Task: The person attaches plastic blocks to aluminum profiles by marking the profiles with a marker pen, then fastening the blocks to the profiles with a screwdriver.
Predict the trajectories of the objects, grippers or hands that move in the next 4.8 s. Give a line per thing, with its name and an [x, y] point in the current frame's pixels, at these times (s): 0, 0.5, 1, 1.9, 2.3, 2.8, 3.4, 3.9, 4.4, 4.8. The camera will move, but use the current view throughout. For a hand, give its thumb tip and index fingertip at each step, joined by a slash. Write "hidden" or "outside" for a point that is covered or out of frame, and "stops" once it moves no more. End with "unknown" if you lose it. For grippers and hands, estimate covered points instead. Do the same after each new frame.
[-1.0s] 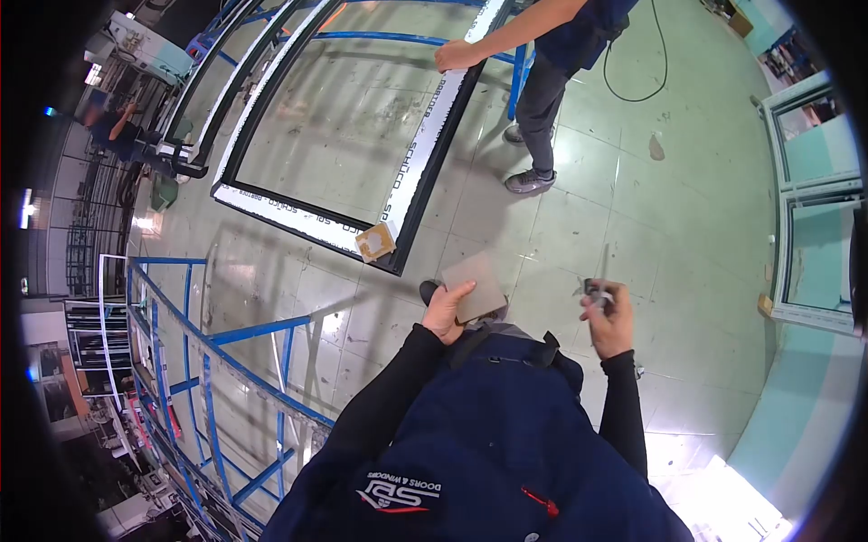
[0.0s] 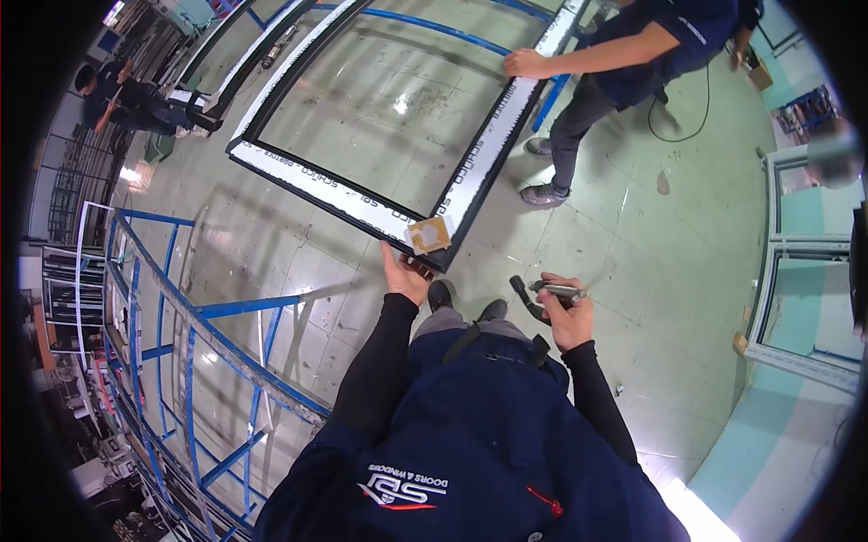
metal C-clamp: [540, 295] [462, 260] [435, 254] [430, 243] stops
left hand: [382, 243]/[415, 243] [396, 226]/[423, 233] [398, 227]/[422, 237] [401, 228]/[424, 236] [390, 230]/[406, 242] [422, 261]/[412, 221] [401, 231]/[429, 241] stops
right hand: [540, 294]/[548, 288] [462, 264]/[468, 258] [436, 251]/[438, 239] [420, 244]/[425, 233] stops

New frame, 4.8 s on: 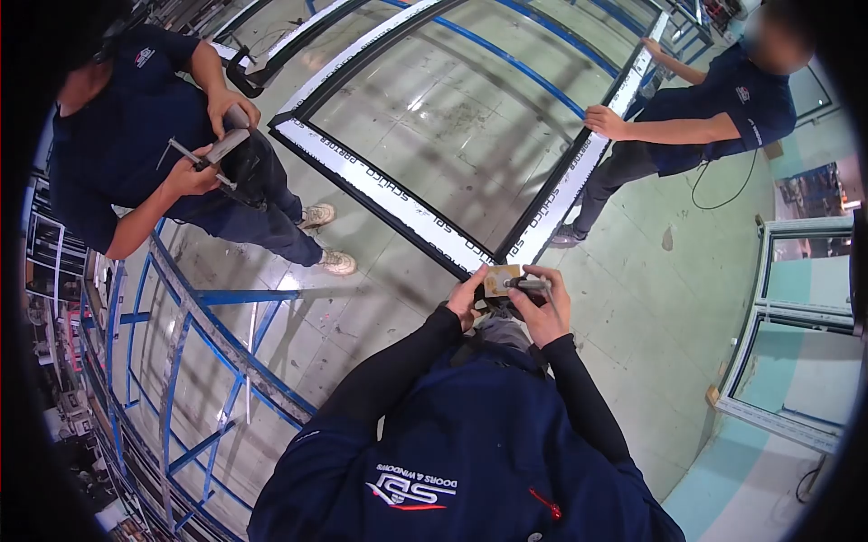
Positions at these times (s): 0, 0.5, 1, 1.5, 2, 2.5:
metal C-clamp: [522, 289] [525, 291] [523, 291] [527, 292] [524, 292] [518, 308]

